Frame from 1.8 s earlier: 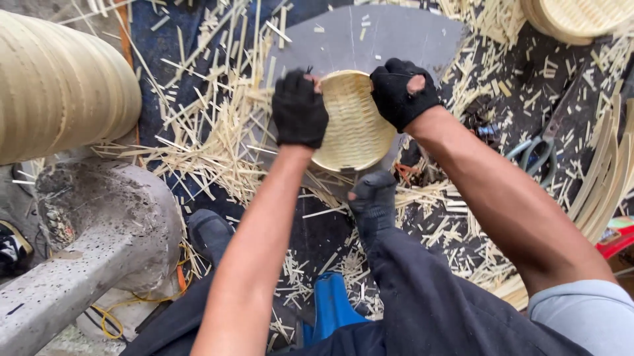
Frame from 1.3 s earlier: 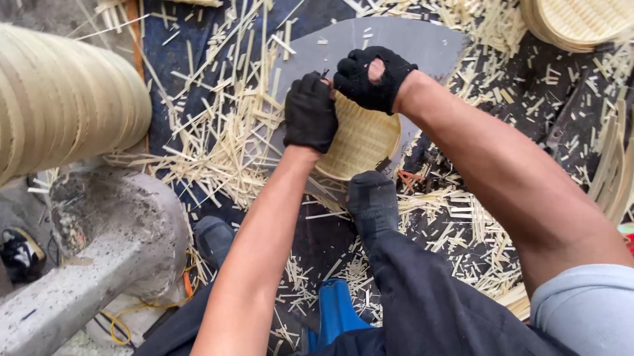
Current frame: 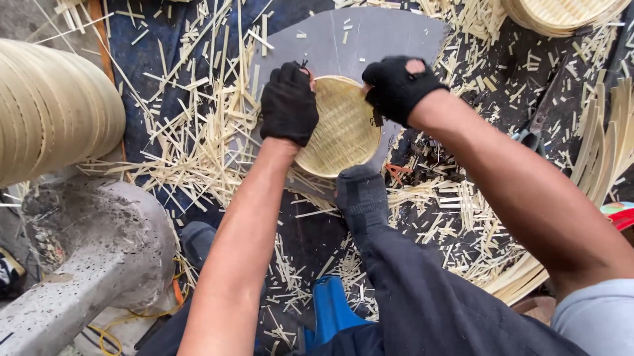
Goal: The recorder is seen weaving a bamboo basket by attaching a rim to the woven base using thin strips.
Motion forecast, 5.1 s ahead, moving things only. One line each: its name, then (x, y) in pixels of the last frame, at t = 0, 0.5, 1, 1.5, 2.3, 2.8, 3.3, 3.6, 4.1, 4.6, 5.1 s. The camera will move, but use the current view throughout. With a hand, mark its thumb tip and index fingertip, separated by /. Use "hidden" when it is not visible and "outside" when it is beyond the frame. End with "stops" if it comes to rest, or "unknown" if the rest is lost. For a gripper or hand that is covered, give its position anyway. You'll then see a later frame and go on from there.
round woven bamboo tray: (335, 127) (343, 127) (338, 124) (338, 124) (336, 123) (336, 126) (334, 127) (330, 120) (353, 121) (338, 120) (342, 110)
black binder clip: (377, 118) (364, 100) (350, 81) hidden hidden (329, 76) (333, 82) (330, 72) (346, 91) (363, 111) (383, 134)
left hand: (311, 82)/(307, 77) (300, 97)/(290, 93) (308, 85)/(304, 78) (308, 87)/(306, 78) (310, 90)/(314, 76) (310, 91)/(313, 78) (303, 145)/(289, 98) (306, 162)/(280, 96) (302, 118)/(307, 101) (300, 97)/(300, 82) (302, 96)/(301, 78)
right hand: (363, 90)/(366, 90) (333, 81)/(329, 76) (351, 90)/(358, 74) (355, 95)/(356, 74) (353, 87)/(355, 80) (338, 85)/(336, 63) (379, 152)/(365, 87) (374, 145)/(365, 81) (331, 83)/(327, 73) (356, 75)/(346, 63) (366, 66)/(354, 61)

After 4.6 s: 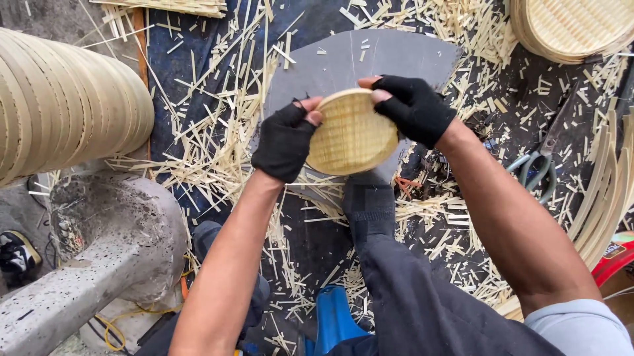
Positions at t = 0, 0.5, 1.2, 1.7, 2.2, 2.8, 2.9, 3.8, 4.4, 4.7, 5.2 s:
round woven bamboo tray: (353, 132) (359, 121) (351, 133) (345, 124) (356, 136) (377, 158) (380, 158) (398, 180) (427, 160) outside outside
black binder clip: (379, 125) (398, 146) (341, 169) hidden hidden (375, 151) (378, 151) (403, 165) (422, 131) outside outside
left hand: (319, 109)/(320, 95) (321, 107)/(321, 91) (320, 114)/(322, 98) (303, 115)/(305, 98) (325, 121)/(326, 103) (346, 154)/(356, 132) (349, 153)/(359, 133) (357, 156)/(366, 140) (345, 157)/(334, 120) (331, 189)/(312, 140) (329, 189)/(311, 139)
right hand: (372, 90)/(363, 79) (382, 83)/(371, 78) (357, 95)/(347, 85) (383, 91)/(374, 78) (369, 110)/(361, 103) (382, 140)/(373, 128) (385, 142)/(375, 131) (388, 157)/(384, 143) (444, 143)/(441, 140) outside outside

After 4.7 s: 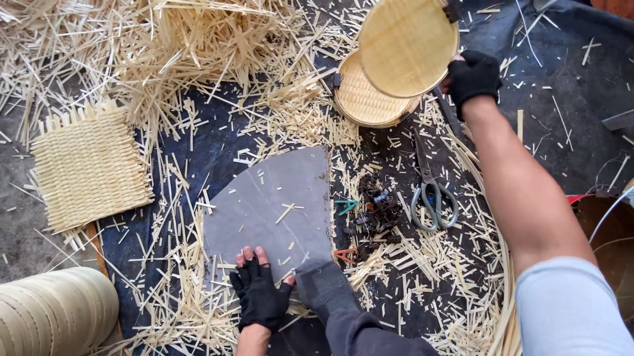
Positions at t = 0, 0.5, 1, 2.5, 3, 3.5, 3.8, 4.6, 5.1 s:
round woven bamboo tray: (408, 44) (388, 72) (383, 86) stops
round woven bamboo tray: hidden hidden hidden outside outside outside (258, 227) (270, 229) (275, 230)
black binder clip: (451, 12) (411, 38) (406, 37) (406, 37) (406, 37) (406, 37) hidden hidden hidden
long thin bamboo strip: hidden hidden hidden hidden hidden (405, 162) (349, 161) (332, 162) (272, 194)
left hand: (292, 278)/(257, 246) (290, 278)/(256, 245) (289, 276)/(254, 245) outside outside outside (209, 216)/(212, 206) (243, 215)/(240, 208) (246, 210)/(242, 207)
right hand: (452, 57)/(444, 65) (428, 69)/(424, 73) (445, 99)/(451, 100) unknown

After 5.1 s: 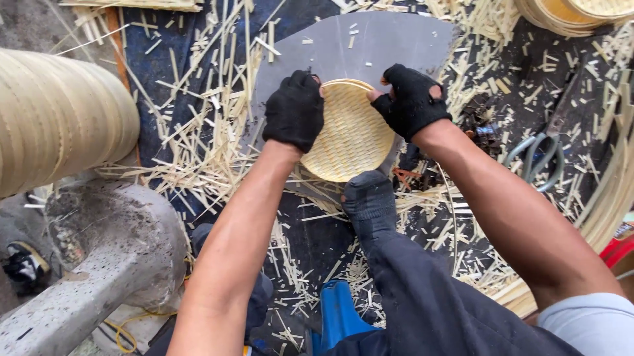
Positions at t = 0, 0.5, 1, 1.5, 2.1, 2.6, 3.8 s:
black binder clip: hidden hidden hidden (333, 79) (324, 88) (313, 98) hidden
long thin bamboo strip: (362, 84) (426, 104) (424, 101) (325, 89) (394, 74) (470, 57) (326, 82)
left hand: (321, 91)/(317, 84) (321, 94)/(317, 87) (318, 94)/(315, 90) (316, 97)/(312, 90) (314, 99)/(313, 89) (311, 111)/(297, 97) (314, 102)/(295, 95)
right hand: (373, 93)/(386, 81) (470, 116)/(473, 104) (472, 83)/(477, 85) (335, 86)/(339, 73) (332, 92)/(326, 85) (379, 70)/(374, 68) (354, 80)/(353, 75)

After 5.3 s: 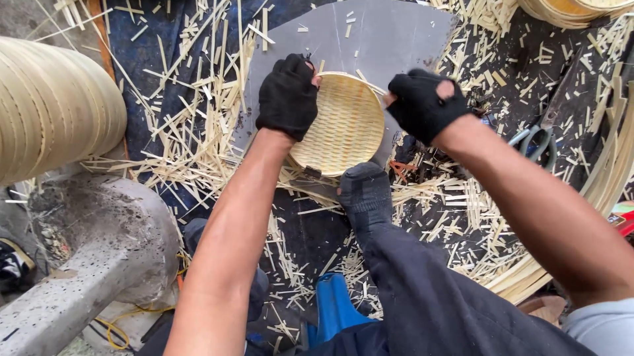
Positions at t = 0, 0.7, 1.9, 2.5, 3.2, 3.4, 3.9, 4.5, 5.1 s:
round woven bamboo tray: (336, 125) (350, 120) (344, 118) (344, 118) (349, 120) stops
black binder clip: (312, 172) (377, 159) (391, 116) (380, 98) (367, 75) (369, 76) (381, 84) hidden hidden
long thin bamboo strip: (371, 86) (317, 77) (326, 66) (340, 66) (346, 68) (348, 67) (351, 65) hidden hidden
left hand: (317, 78)/(311, 73) (315, 94)/(295, 83) (317, 79)/(305, 71) (313, 84)/(309, 80) (322, 79)/(320, 72) (324, 78)/(322, 69) (323, 79)/(322, 68) (325, 79)/(328, 66) (334, 76)/(329, 58)
right hand: (385, 99)/(392, 98) (350, 70)/(350, 68) (347, 70)/(348, 66) (367, 79)/(369, 80) (368, 75)/(368, 70) (367, 86)/(377, 74) (374, 90)/(388, 87) (374, 87)/(366, 76) (354, 72)/(369, 71)

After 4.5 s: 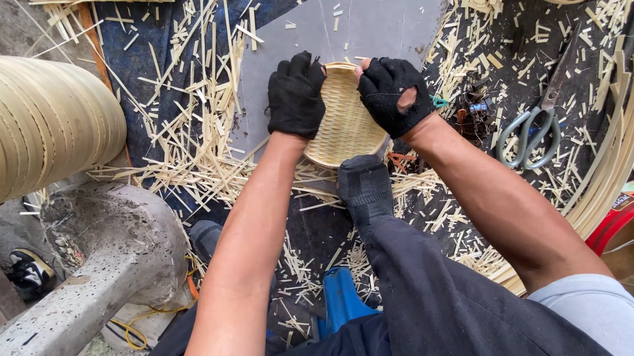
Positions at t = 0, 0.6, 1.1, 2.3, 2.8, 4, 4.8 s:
round woven bamboo tray: (345, 116) (344, 114) (340, 114) (334, 111) (352, 118) (318, 97) (330, 111)
black binder clip: hidden hidden hidden (343, 60) hidden (345, 143) (302, 161)
left hand: (317, 78)/(319, 65) (325, 74)/(318, 57) (327, 67)/(319, 62) (309, 153)/(286, 84) (300, 116)/(296, 98) (264, 88)/(264, 74) (283, 98)/(284, 81)
right hand: (366, 82)/(356, 72) (346, 68)/(360, 66) (363, 74)/(365, 73) (375, 129)/(372, 71) (335, 76)/(332, 58) (349, 47)/(343, 48) (358, 67)/(344, 61)

